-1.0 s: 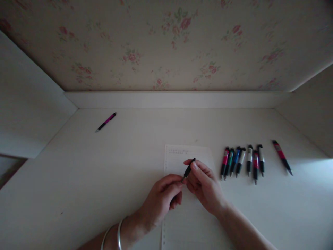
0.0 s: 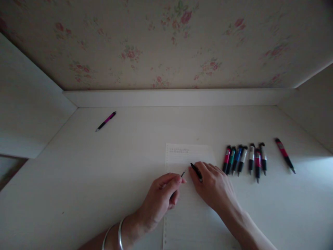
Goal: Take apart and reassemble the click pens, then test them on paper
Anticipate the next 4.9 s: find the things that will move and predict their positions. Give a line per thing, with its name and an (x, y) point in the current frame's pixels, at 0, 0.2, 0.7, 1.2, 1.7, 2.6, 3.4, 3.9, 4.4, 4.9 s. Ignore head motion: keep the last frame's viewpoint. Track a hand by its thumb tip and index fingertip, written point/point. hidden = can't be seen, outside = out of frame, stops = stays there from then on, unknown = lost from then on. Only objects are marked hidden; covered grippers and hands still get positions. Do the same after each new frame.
green pen barrel: hidden hidden (172, 194) (170, 197) (170, 197) hidden (169, 199) (169, 193) (169, 187) (180, 181)
thin ink refill: (183, 175) (182, 174) (181, 175) (180, 174) (180, 174) (185, 179) (179, 169) (204, 165) (192, 171) (192, 171)
left hand: (181, 175)/(185, 185) (181, 177)/(183, 187) (181, 177)/(178, 191) (179, 176)/(178, 191) (180, 176)/(178, 192) (186, 180)/(179, 197) (180, 173)/(180, 182) (176, 173)/(181, 180) (173, 167)/(175, 169) (175, 170)/(179, 170)
right hand: (191, 167)/(194, 174) (190, 168)/(193, 170) (199, 166)/(191, 161) (199, 166)/(191, 159) (197, 166)/(189, 159) (195, 182)/(187, 167) (191, 175)/(184, 166) (201, 165)/(196, 166) (187, 183)/(180, 173) (183, 192)/(178, 185)

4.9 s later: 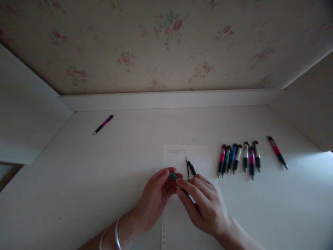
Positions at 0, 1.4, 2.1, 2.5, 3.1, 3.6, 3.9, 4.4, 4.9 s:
green pen barrel: (177, 181) (182, 168) stops
left hand: (172, 170)/(175, 171) (134, 178)/(138, 184) (161, 172)/(165, 177) (177, 166)/(180, 161) (165, 164)/(169, 164) (168, 178)/(170, 180) (168, 178)/(170, 181) (168, 177)/(168, 179) (181, 183)/(185, 172)
right hand: (180, 191)/(174, 185) (199, 165)/(194, 165) (195, 161)/(192, 164) (194, 161)/(190, 163) (196, 164)/(192, 161) (210, 168)/(205, 166) (203, 170)/(197, 168) (200, 174)/(194, 170) (189, 181)/(193, 188)

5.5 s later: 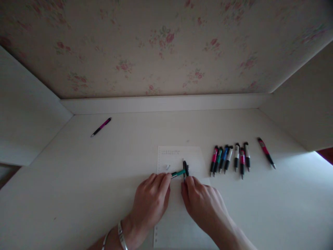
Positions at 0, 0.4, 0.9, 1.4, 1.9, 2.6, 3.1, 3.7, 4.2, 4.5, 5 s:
green pen barrel: (177, 174) (163, 166) (159, 166) (163, 168) (177, 185) (177, 186) (176, 187) (172, 192) (161, 206) (161, 202) (159, 200)
thin ink refill: (184, 172) (178, 175) (177, 172) (178, 172) (196, 157) (191, 162) (187, 168) (179, 177) (171, 186) hidden hidden
left hand: (167, 183)/(172, 177) (157, 173)/(159, 167) (160, 174)/(164, 170) (163, 177)/(168, 177) (174, 193)/(179, 198) (174, 193)/(179, 199) (174, 193)/(179, 196) (171, 191)/(175, 204) (170, 190)/(176, 197) (167, 187)/(174, 188) (167, 183)/(169, 191)
right hand: (185, 183)/(186, 190) (185, 186)/(185, 190) (191, 185)/(185, 186) (187, 183)/(184, 186) (196, 162)/(194, 158) (186, 167)/(182, 170) (183, 170)/(177, 177) (175, 182)/(166, 188) (171, 186)/(163, 181) (174, 176)/(168, 169) (175, 168)/(171, 163)

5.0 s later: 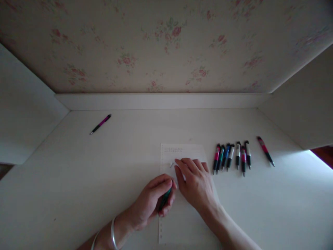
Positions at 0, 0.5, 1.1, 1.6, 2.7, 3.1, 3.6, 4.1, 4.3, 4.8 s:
green pen barrel: (165, 198) (165, 193) (162, 190) (163, 190) (162, 186) (164, 201) (163, 173) (167, 174) stops
thin ink refill: hidden hidden hidden hidden hidden (172, 176) (194, 159) stops
left hand: (173, 181)/(175, 189) (170, 178)/(173, 181) (167, 175)/(169, 180) (168, 175)/(169, 181) (166, 169)/(168, 173) (174, 177)/(172, 194) (170, 169)/(170, 165) (173, 167)/(175, 168) stops
right hand: (179, 166)/(175, 161) (194, 162)/(189, 158) (172, 167)/(171, 163) (177, 166)/(175, 164) (180, 170)/(175, 164) (173, 174)/(171, 185) (205, 152)/(202, 155) (201, 153)/(200, 155) stops

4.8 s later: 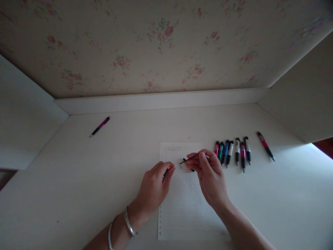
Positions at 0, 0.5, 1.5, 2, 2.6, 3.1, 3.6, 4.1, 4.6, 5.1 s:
green pen barrel: (165, 175) (166, 179) (167, 183) (161, 177) (178, 182) (169, 179) (168, 179) (169, 180) (169, 181) (171, 184)
thin ink refill: (191, 158) (190, 162) (200, 172) (207, 161) (204, 162) (202, 163) (199, 166) (195, 170) (194, 172) (191, 173)
small white click plunger: (176, 166) hidden hidden (190, 161) (185, 165) (182, 169) (179, 172) hidden hidden hidden
left hand: (173, 169)/(175, 169) (173, 171)/(176, 172) (174, 179)/(179, 175) (164, 166)/(167, 165) (172, 165)/(171, 168) (178, 176)/(177, 174) (177, 176)/(177, 175) (178, 178)/(177, 176) (178, 180)/(178, 178) (180, 182)/(182, 179)
right hand: (200, 152)/(199, 155) (198, 156)/(198, 158) (180, 173)/(177, 174) (196, 160)/(194, 160) (191, 162)/(190, 163) (186, 166)/(184, 167) (182, 170)/(181, 171) (178, 172)/(176, 176) (184, 169)/(174, 171) (177, 174)/(167, 170)

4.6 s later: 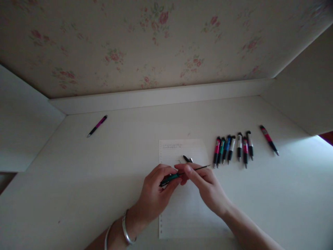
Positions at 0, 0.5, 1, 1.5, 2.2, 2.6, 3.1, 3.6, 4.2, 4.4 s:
green pen barrel: (169, 180) (171, 182) (176, 178) (168, 184) (165, 182) (166, 185) (171, 187) hidden hidden hidden
thin ink refill: (195, 169) (191, 170) (186, 164) (175, 162) (171, 161) (174, 165) (182, 169) (183, 169) (182, 170) (182, 167)
small metal spring: (180, 162) (180, 162) (180, 162) (180, 162) hidden hidden (188, 160) (188, 162) (186, 164) (184, 163)
left hand: (178, 179)/(178, 176) (180, 180)/(182, 178) (179, 175)/(184, 176) (171, 168)/(177, 172) (168, 165)/(173, 172) (172, 168)/(174, 175) (178, 171)/(179, 180) (180, 173)/(179, 182) (180, 172)/(179, 181) (179, 171)/(180, 178)
right hand: (183, 167)/(173, 169) (176, 173)/(166, 168) (182, 167)/(182, 174) (188, 161)/(180, 164) (181, 164)/(179, 164) (190, 157)/(189, 155) (194, 154)/(192, 152) (194, 157)/(190, 155) (186, 163)/(183, 158) (181, 169)/(177, 159)

